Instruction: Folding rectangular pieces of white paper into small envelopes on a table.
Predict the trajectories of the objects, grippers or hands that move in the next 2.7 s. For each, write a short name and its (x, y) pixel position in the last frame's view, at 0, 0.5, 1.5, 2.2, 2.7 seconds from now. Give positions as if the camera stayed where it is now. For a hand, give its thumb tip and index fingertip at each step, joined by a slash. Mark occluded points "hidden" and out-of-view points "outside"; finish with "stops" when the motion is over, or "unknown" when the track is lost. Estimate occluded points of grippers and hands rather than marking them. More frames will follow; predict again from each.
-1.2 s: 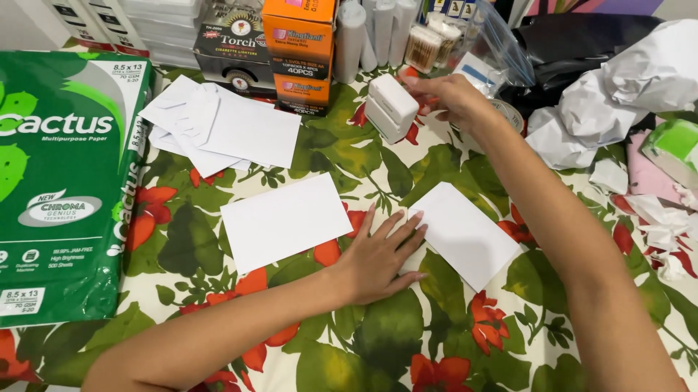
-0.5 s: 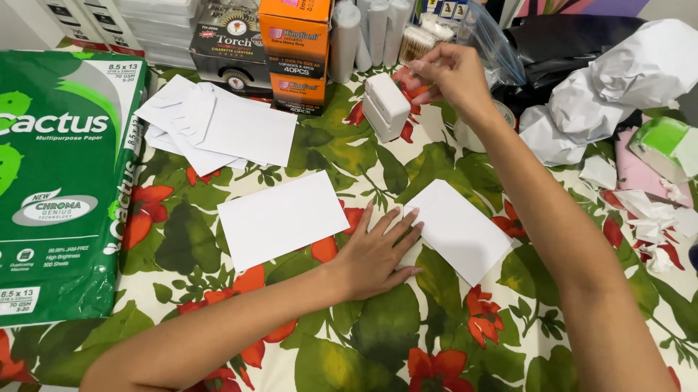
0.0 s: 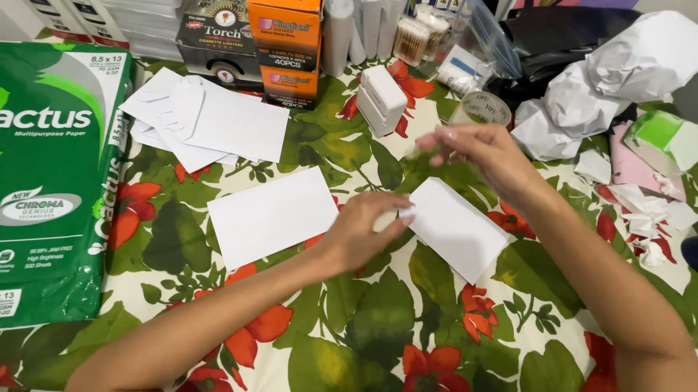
small piece of clear tape: (414, 150) (419, 196) stops
left hand: (411, 221)/(412, 209) (410, 209)/(411, 210) (410, 213)/(412, 209) (418, 258)/(414, 213) (417, 258)/(416, 211)
right hand: (440, 132)/(420, 145) (434, 195)/(423, 197) (434, 197)/(427, 189) (425, 193)/(433, 183) (416, 186)/(428, 187)

